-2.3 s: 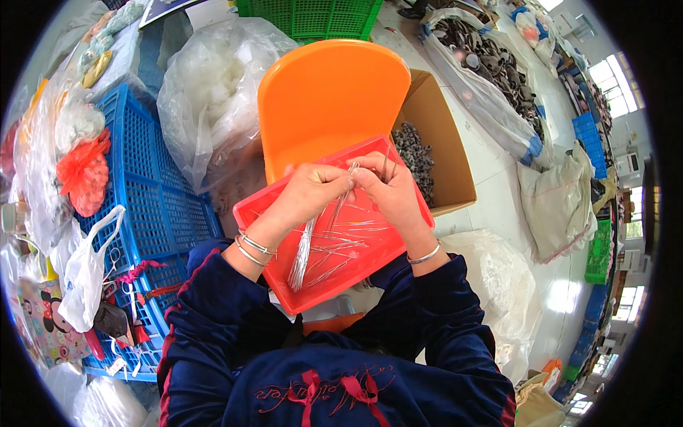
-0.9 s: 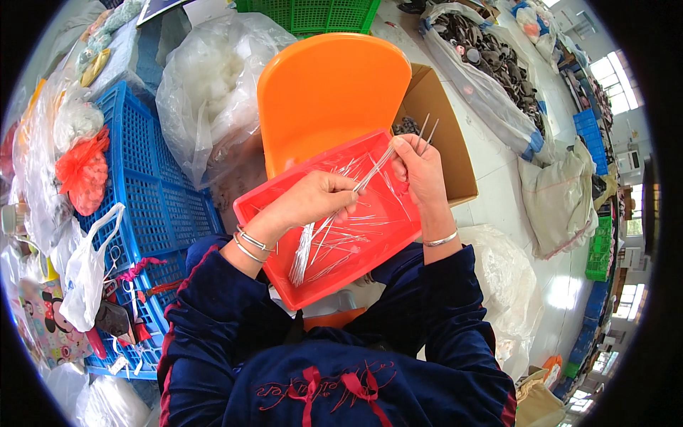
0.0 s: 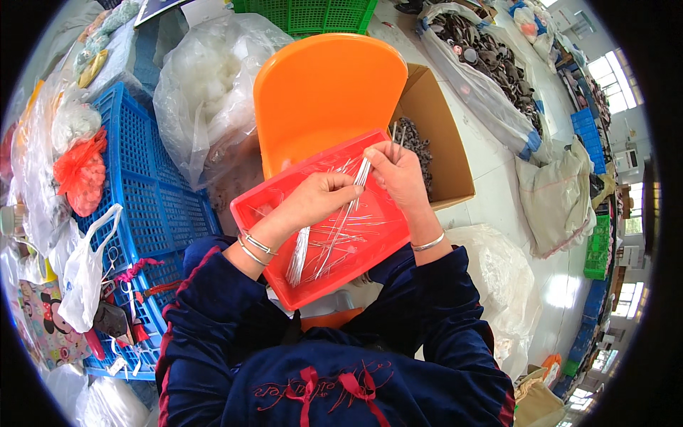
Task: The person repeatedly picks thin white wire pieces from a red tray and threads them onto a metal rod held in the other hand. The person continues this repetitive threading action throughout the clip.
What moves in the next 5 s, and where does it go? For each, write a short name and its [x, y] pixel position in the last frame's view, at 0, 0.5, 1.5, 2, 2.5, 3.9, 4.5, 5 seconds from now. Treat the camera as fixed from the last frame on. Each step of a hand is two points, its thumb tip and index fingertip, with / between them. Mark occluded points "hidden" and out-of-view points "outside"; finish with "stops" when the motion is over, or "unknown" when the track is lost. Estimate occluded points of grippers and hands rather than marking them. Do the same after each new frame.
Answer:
metal tweezers: [397, 142] [390, 151] [420, 140] [421, 141] [420, 140] [419, 141] [420, 149] [403, 182]
small bunch of thin white wires: [357, 186] [350, 183] [367, 168] [368, 170] [368, 169] [369, 171] [368, 172] [332, 179]
left hand: [357, 191]/[356, 201] [354, 182]/[353, 194] [352, 181]/[359, 189] [355, 188]/[360, 199] [353, 187]/[359, 197] [355, 191]/[360, 200] [351, 190]/[356, 201] [322, 155]/[330, 167]
right hand: [369, 150]/[367, 157] [362, 158]/[360, 164] [390, 137]/[385, 141] [391, 137]/[385, 142] [390, 138]/[387, 147] [390, 140]/[388, 149] [386, 146]/[385, 155] [371, 173]/[371, 169]

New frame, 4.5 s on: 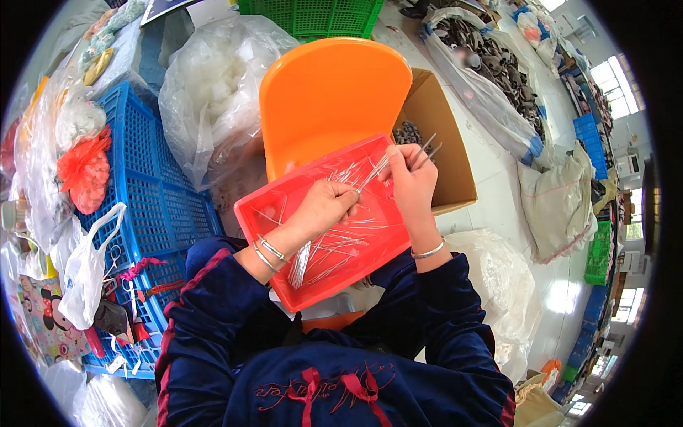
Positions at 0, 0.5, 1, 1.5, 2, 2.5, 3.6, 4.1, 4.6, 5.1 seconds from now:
metal tweezers: [424, 154] [406, 186] [400, 184] [395, 181] [389, 179] [390, 171] [398, 176] [392, 175] [381, 180] [375, 176]
small bunch of thin white wires: [371, 176] [336, 182] [351, 198] [354, 204] [354, 205] [347, 197] [351, 210] [360, 186] [364, 190] [358, 192]
left hand: [355, 193]/[359, 205] [327, 158]/[334, 170] [343, 169]/[350, 165] [349, 178]/[355, 173] [346, 181]/[345, 186] [349, 178]/[353, 195] [362, 203]/[361, 217] [362, 191]/[358, 206] [362, 188]/[363, 210] [356, 190]/[359, 208]
right hand: [390, 151]/[389, 159] [374, 177]/[375, 173] [360, 179]/[360, 194] [358, 182]/[361, 191] [357, 181]/[359, 187] [359, 170]/[360, 179] [370, 184]/[358, 180] [366, 179]/[358, 183] [366, 180]/[367, 196] [359, 176]/[361, 200]

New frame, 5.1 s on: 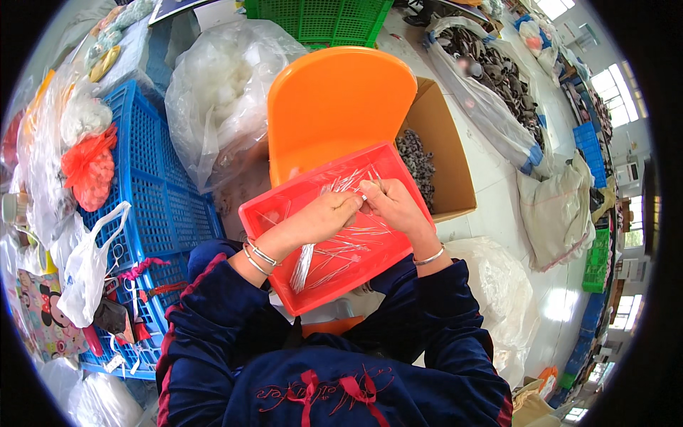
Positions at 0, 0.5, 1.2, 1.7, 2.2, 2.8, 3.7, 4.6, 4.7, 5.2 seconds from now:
metal tweezers: [379, 184] [381, 184] [378, 187] [381, 184] [386, 183] [387, 174] [392, 174] [383, 177] [381, 176] [380, 184]
small bunch of thin white wires: [362, 199] [360, 197] [356, 197] [367, 200] [370, 196] [356, 184] [356, 187] [363, 181] [363, 182] [369, 193]
left hand: [360, 197]/[363, 214] [364, 196]/[363, 219] [361, 199]/[360, 218] [364, 202]/[364, 216] [365, 202]/[365, 215] [354, 189]/[354, 197] [359, 190]/[354, 197] [361, 188]/[369, 178] [362, 190]/[371, 177] [366, 200]/[377, 186]
right hand: [364, 183]/[364, 207] [366, 185]/[371, 213] [362, 188]/[361, 208] [369, 192]/[371, 208] [376, 184]/[377, 207] [371, 184]/[368, 193] [372, 185]/[375, 188] [386, 182]/[374, 186] [385, 183]/[375, 188] [382, 190]/[381, 196]

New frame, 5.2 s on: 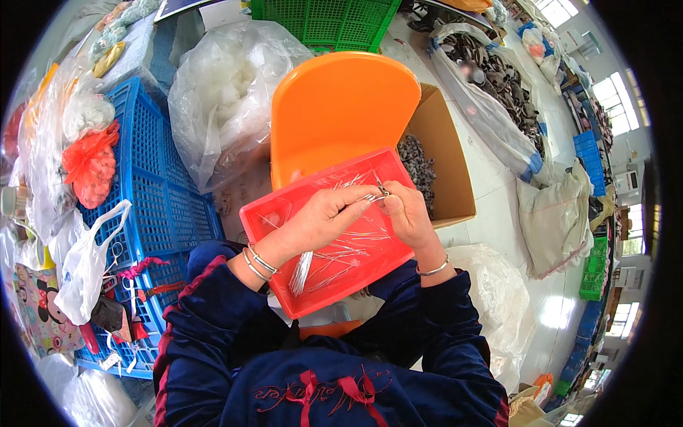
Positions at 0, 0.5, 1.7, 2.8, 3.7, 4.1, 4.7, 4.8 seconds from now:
metal tweezers: [382, 190] [383, 190] [434, 154] [400, 171] [410, 166] [392, 168] [384, 172] [386, 173]
small bunch of thin white wires: [370, 199] [374, 200] [359, 180] [359, 198] [346, 189] [358, 192] stops
left hand: [368, 206]/[378, 192] [368, 209]/[379, 196] [353, 189]/[350, 197] [367, 206]/[363, 221] [351, 199]/[338, 208] [356, 201]/[347, 208] [361, 201]/[360, 201] [362, 200]/[360, 201]
right hand: [384, 196]/[382, 201] [384, 197]/[383, 202] [426, 165]/[426, 175] [386, 181]/[386, 190] [394, 175]/[402, 187] [378, 179]/[377, 189] [372, 188]/[371, 197] [372, 188]/[370, 196]

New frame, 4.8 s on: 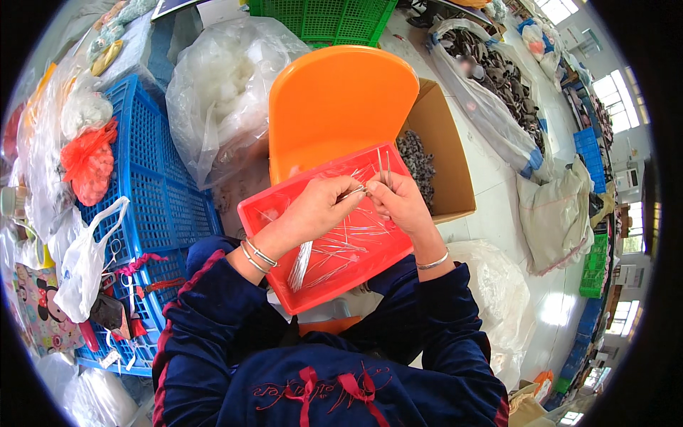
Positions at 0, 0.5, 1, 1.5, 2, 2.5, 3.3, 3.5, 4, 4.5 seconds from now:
metal tweezers: [384, 168] [381, 179] [365, 186] [366, 190] [367, 194] [366, 198] [367, 205] [366, 208] [365, 206] [366, 186]
left hand: [360, 195]/[359, 195] [361, 191]/[358, 196] [361, 191]/[360, 196] [363, 199]/[360, 203] [364, 203]/[363, 206] [361, 206]/[357, 211] [361, 209]/[363, 215] [359, 213]/[361, 219] [362, 211]/[363, 218] [354, 190]/[357, 195]
right hand: [371, 183]/[368, 191] [381, 181]/[372, 192] [369, 195]/[367, 197] [370, 200]/[369, 199] [372, 203]/[370, 203] [370, 205]/[369, 206] [367, 210]/[370, 210] [366, 213]/[370, 213] [369, 212]/[374, 214] [374, 196]/[376, 202]

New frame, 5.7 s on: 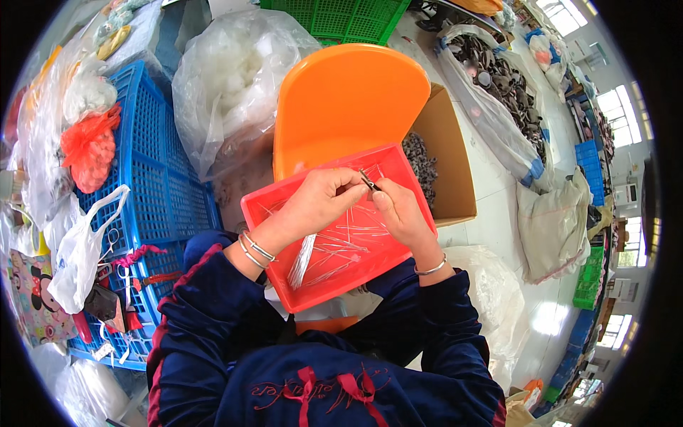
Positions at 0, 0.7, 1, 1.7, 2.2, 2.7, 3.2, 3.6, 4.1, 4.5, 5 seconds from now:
metal tweezers: [369, 183] [371, 206] [372, 209] [392, 176] [461, 157] [434, 157] [413, 158] [415, 154] [401, 163] [406, 158] [423, 152]
small bunch of thin white wires: [356, 185] [361, 203] [361, 205] [362, 191] [407, 177] [391, 195] [376, 210] [376, 188] [376, 195] [375, 193] [380, 187]
thick bundle of silvery-white wires: [304, 253] [304, 253] [304, 253] [304, 253] [317, 233] [337, 214] [342, 204] [346, 211] [348, 205] stops
left hand: [362, 191]/[365, 192] [367, 211]/[369, 222] [371, 212]/[371, 223] [366, 190]/[365, 202] [329, 202]/[316, 203] [340, 205]/[336, 204] [360, 198]/[348, 209] [370, 195]/[371, 205] [365, 205]/[359, 216] [366, 204]/[356, 217] [365, 192]/[360, 207]
right hand: [376, 194]/[373, 195] [372, 212]/[376, 212] [373, 213]/[378, 216] [372, 188]/[370, 188] [448, 156]/[439, 162] [417, 169]/[416, 174] [396, 169]/[394, 179] [395, 163]/[392, 175] [387, 174]/[390, 192] [390, 168]/[387, 182] [404, 160]/[396, 169]

